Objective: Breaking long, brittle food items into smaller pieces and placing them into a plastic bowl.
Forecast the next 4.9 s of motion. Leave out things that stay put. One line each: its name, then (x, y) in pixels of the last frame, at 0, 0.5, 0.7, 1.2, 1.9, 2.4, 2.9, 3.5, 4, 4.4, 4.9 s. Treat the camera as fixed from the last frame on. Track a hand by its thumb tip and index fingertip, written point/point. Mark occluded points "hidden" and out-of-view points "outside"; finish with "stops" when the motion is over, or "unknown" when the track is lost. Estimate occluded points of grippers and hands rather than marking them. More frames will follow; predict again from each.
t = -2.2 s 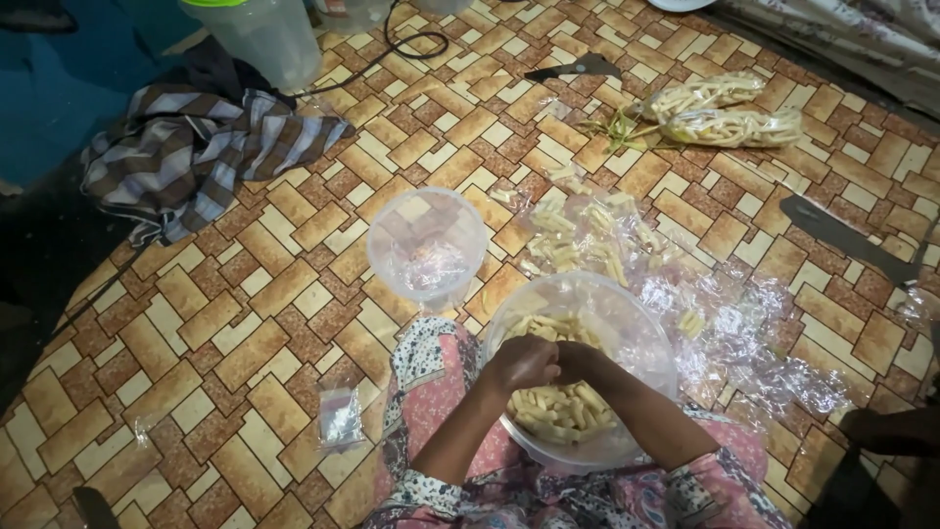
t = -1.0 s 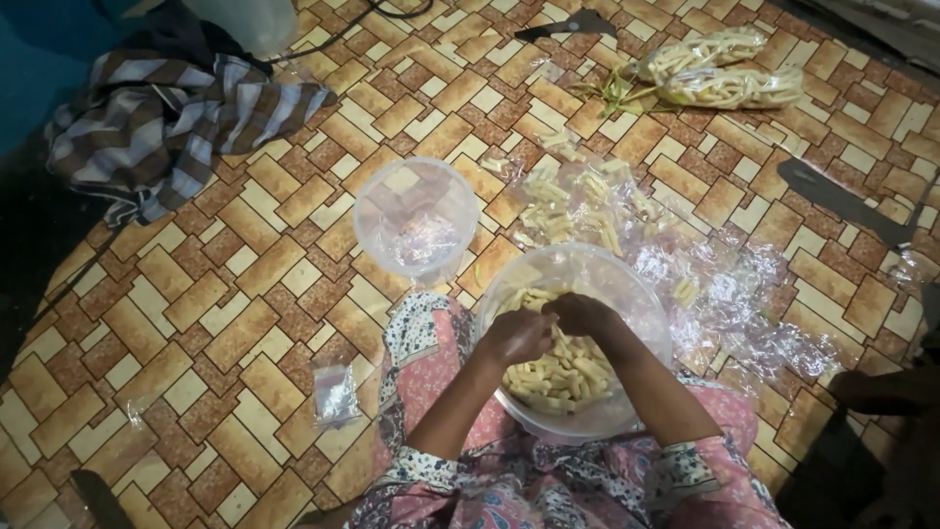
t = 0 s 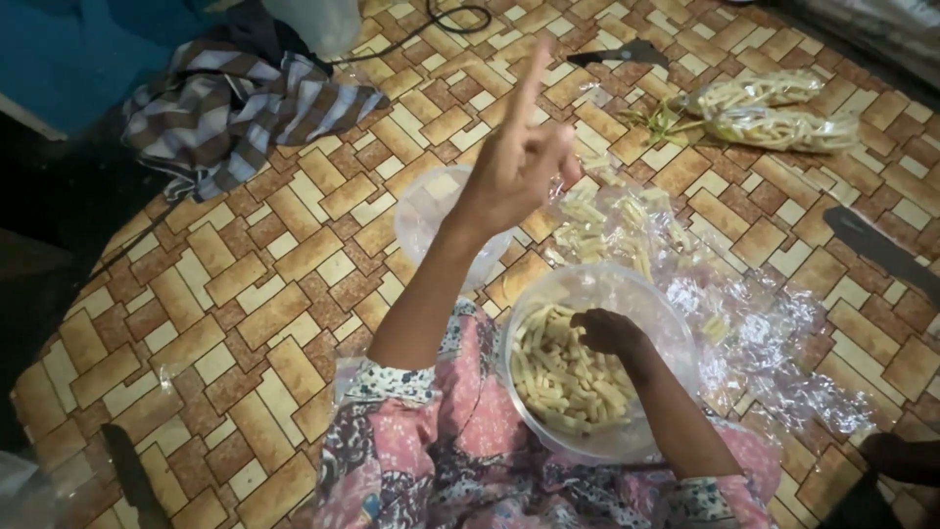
small clear plastic bag: hidden hidden hidden hidden hidden hidden (487, 198) (618, 321) (611, 319) (601, 314) (613, 316)
left hand: (560, 120)/(518, 32) (430, 152)/(428, 146) (479, 214)/(474, 218) (481, 267)/(480, 259) (476, 253)/(479, 245) (471, 264)/(475, 257) (477, 224)/(482, 196) (608, 328)/(610, 328) (595, 308)/(589, 309) (597, 309)/(594, 305) (610, 337)/(617, 307)
right hand: (585, 335)/(572, 323) (585, 337)/(576, 323) (582, 339)/(576, 323) (578, 339)/(572, 324) (577, 341)/(572, 323) (579, 342)/(572, 325) (581, 337)/(574, 322) (636, 338)/(632, 289) (640, 322)/(642, 317) (605, 318)/(610, 310) (612, 323)/(611, 310)

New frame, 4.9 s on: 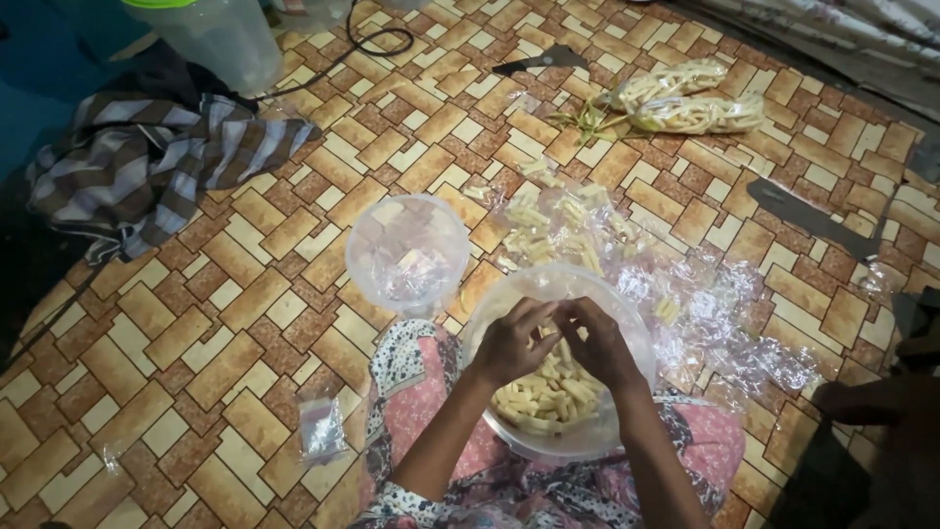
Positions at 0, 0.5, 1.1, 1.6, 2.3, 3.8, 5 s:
left hand: (556, 336)/(558, 305) (554, 329)/(555, 316) (554, 326)/(550, 322) (555, 328)/(551, 325) (556, 329)/(550, 326) (539, 322)/(541, 316) (521, 299)/(521, 292)
right hand: (558, 322)/(555, 309) (556, 331)/(555, 323) (552, 338)/(553, 330) (552, 340)/(554, 331) (553, 337)/(552, 329) (578, 314)/(561, 316) (564, 320)/(568, 316)

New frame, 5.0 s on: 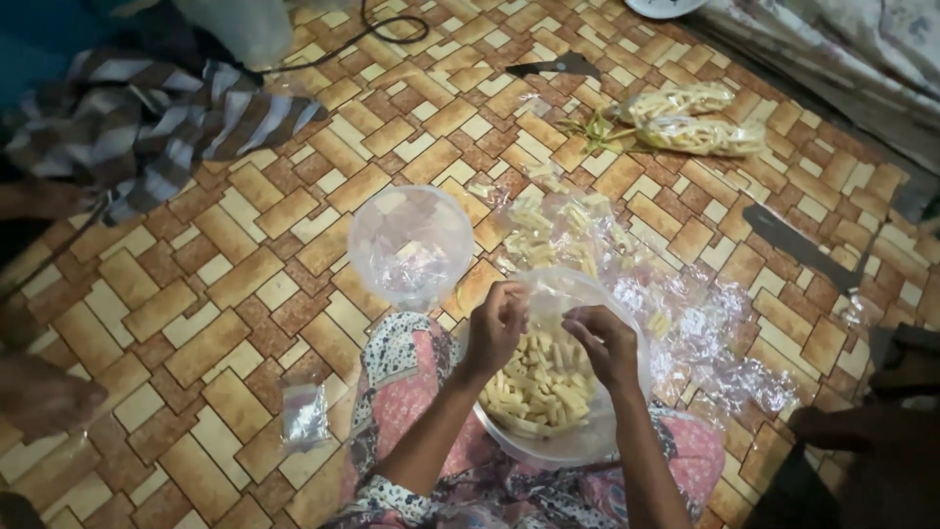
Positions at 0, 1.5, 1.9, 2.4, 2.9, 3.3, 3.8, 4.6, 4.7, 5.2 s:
left hand: (524, 300)/(524, 294) (521, 300)/(518, 290) (526, 302)/(520, 289) (530, 303)/(523, 288) (548, 317)/(545, 298) (556, 332)/(556, 316) (545, 327)/(544, 323) (528, 304)/(531, 289) (521, 302)/(525, 288) (534, 300)/(523, 289)
right hand: (565, 324)/(569, 320) (584, 316)/(582, 312) (584, 319)/(581, 312) (586, 317)/(581, 312) (580, 326)/(568, 324) (571, 329)/(561, 334) (571, 333)/(560, 328) (568, 335)/(558, 339) (568, 336)/(555, 335) (575, 332)/(566, 323)

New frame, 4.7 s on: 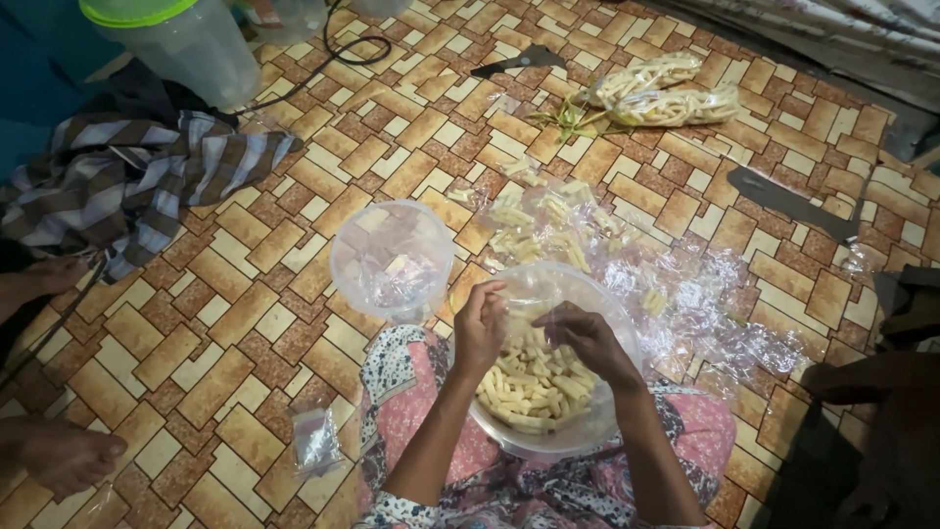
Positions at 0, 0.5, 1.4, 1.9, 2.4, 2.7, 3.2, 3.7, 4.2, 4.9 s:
small clear plastic bag: (523, 313) (524, 309) (537, 323) (538, 335) (537, 341) (541, 341) (536, 326) stops
left hand: (500, 302)/(502, 287) (511, 298)/(500, 288) (545, 335)/(547, 314) (531, 348)/(541, 335) (528, 354)/(533, 350) (527, 354)/(526, 355) (537, 335)/(536, 321) (536, 328)/(536, 318) (531, 329)/(527, 328) (525, 324)/(527, 320)
right hand: (549, 330)/(537, 330) (559, 324)/(549, 317) (549, 337)/(542, 337) (542, 355)/(531, 352) (542, 356)/(535, 352) (546, 357)/(539, 351) (551, 332)/(543, 326) (546, 329)/(540, 318) stops

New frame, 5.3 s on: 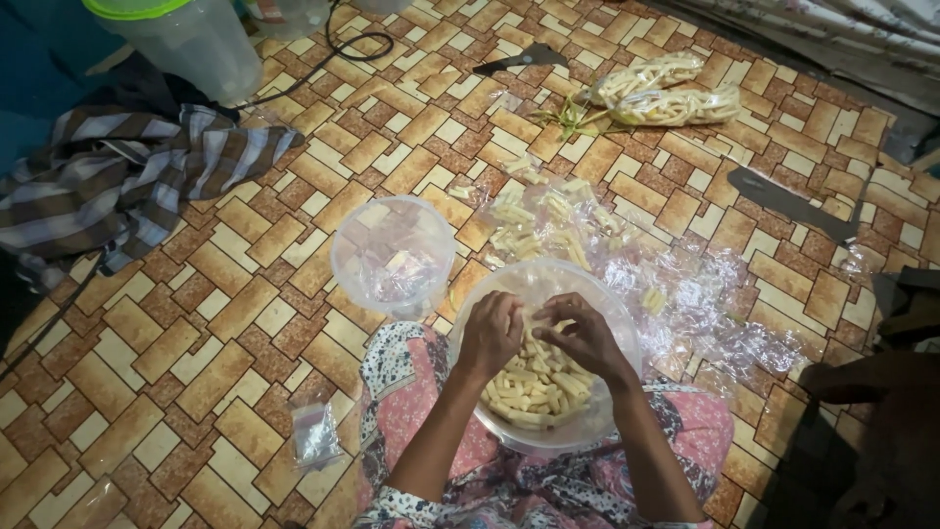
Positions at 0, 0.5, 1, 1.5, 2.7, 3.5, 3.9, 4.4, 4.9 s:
pale yellow snack stick: hidden hidden hidden hidden hidden hidden (576, 320) (566, 306) (561, 308)
right hand: (535, 331)/(536, 316) (535, 329)/(537, 320) (533, 336)/(538, 317) (570, 288)/(553, 290) (550, 345)/(553, 332) (523, 332)/(523, 330) (569, 328)/(565, 313) (574, 308)/(575, 301) (574, 309)/(572, 302)

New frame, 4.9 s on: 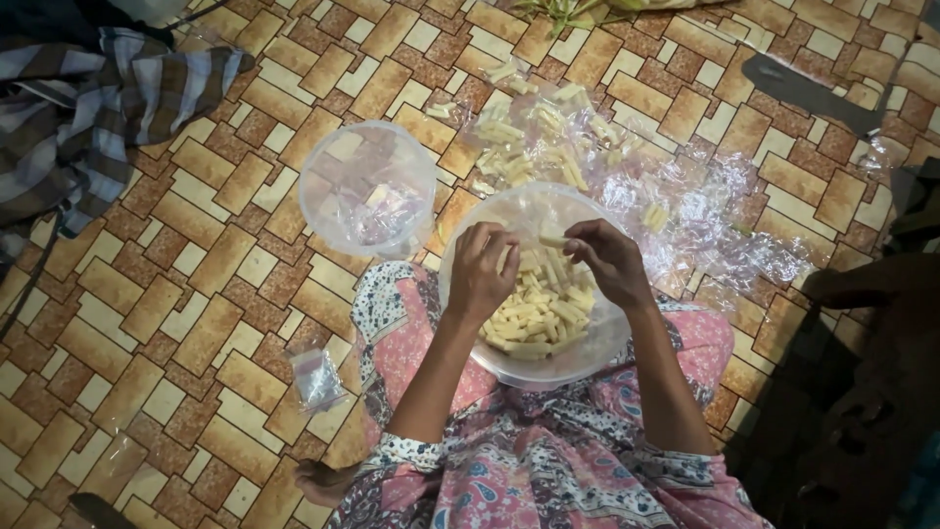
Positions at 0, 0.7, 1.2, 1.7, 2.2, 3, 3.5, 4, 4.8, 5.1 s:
pale yellow snack stick: (554, 241) (547, 253) (545, 248) (545, 236) (547, 241) (542, 252) (542, 259) stops
left hand: (516, 247)/(516, 245) (533, 262)/(532, 260) (535, 263)/(537, 256) (525, 256)/(519, 222) (527, 253)/(526, 229) (534, 255)/(533, 232) (532, 257)/(537, 236) (528, 253)/(532, 232) (548, 281)/(549, 246) (544, 276)/(545, 247)
right hand: (568, 242)/(566, 233) (557, 255)/(555, 245) (549, 268)/(550, 241) (569, 248)/(569, 221) (565, 253)/(572, 216) (557, 262)/(555, 241) (554, 268)/(553, 246) (559, 262)/(558, 237) stops

